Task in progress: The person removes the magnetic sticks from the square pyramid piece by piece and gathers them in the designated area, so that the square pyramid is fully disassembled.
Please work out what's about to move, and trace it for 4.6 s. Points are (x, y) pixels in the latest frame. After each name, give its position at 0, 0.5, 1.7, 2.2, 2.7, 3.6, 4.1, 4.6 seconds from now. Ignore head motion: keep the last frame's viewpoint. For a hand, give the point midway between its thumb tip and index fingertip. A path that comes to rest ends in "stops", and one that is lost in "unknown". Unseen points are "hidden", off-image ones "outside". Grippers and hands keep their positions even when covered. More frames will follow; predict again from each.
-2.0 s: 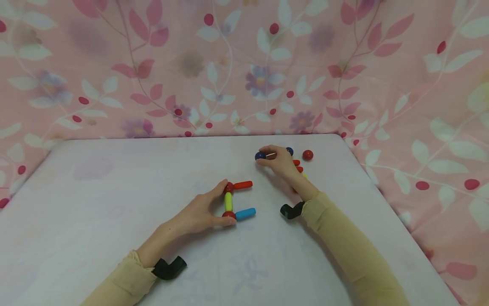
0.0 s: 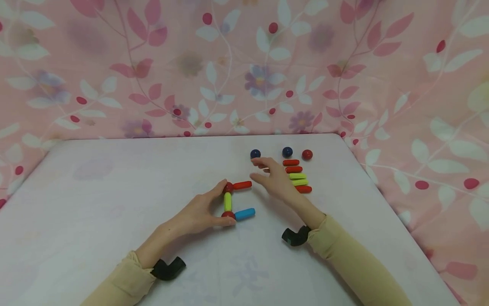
red magnetic stick: (242, 184) (242, 185) (243, 191) (243, 191) (243, 192) (299, 187) (311, 188) (312, 193)
right hand: (250, 167) (242, 186) (235, 192) (234, 193) (235, 193) (296, 187) (310, 186) (311, 192)

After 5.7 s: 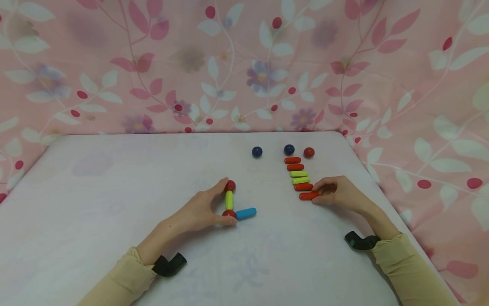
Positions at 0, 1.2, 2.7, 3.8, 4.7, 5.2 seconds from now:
light blue magnetic stick: (246, 213) (246, 213) (246, 211) (247, 210) (261, 184) (269, 178)
right hand: (311, 197) (284, 175) (239, 217) (234, 217) (253, 187) (265, 178)

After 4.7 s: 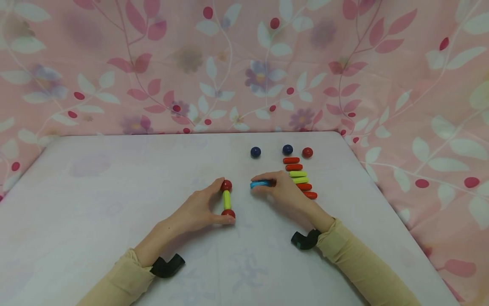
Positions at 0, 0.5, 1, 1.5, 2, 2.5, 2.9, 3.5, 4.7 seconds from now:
light blue magnetic stick: (260, 184) (268, 178) stops
red magnetic ball: (226, 185) (227, 186) hidden hidden hidden (227, 186) (227, 186) (229, 187) (251, 195)
red magnetic ball: (228, 214) (229, 215) hidden hidden hidden (228, 215) (229, 215) (229, 217) (215, 203)
right hand: (251, 187) (263, 178) (267, 178) (268, 178) (268, 178) (249, 174) (226, 184) (224, 187) (245, 198)

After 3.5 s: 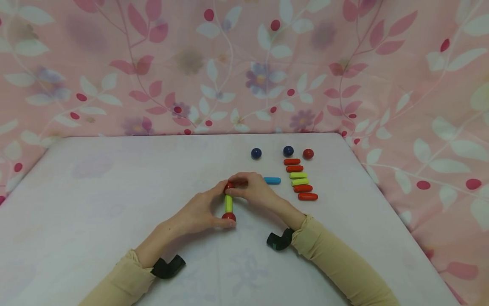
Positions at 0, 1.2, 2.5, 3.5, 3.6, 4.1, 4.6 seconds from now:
red magnetic ball: (230, 188) (252, 196) (254, 194) (264, 161) stops
red magnetic ball: (229, 218) (216, 204) (220, 203) stops
right hand: (224, 188) (246, 199) (250, 196) (260, 159) stops

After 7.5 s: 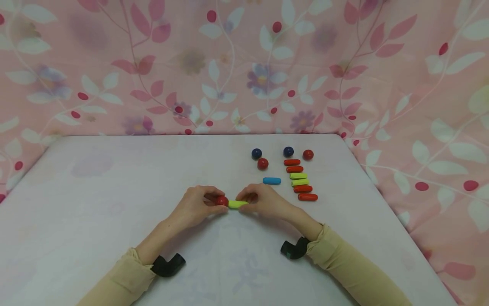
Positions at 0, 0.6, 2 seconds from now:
yellow magnetic stick: (238, 204) (237, 206) (268, 202)
left hand: (225, 205) (225, 206) (229, 195)
right hand: (236, 205) (228, 209) (260, 203)

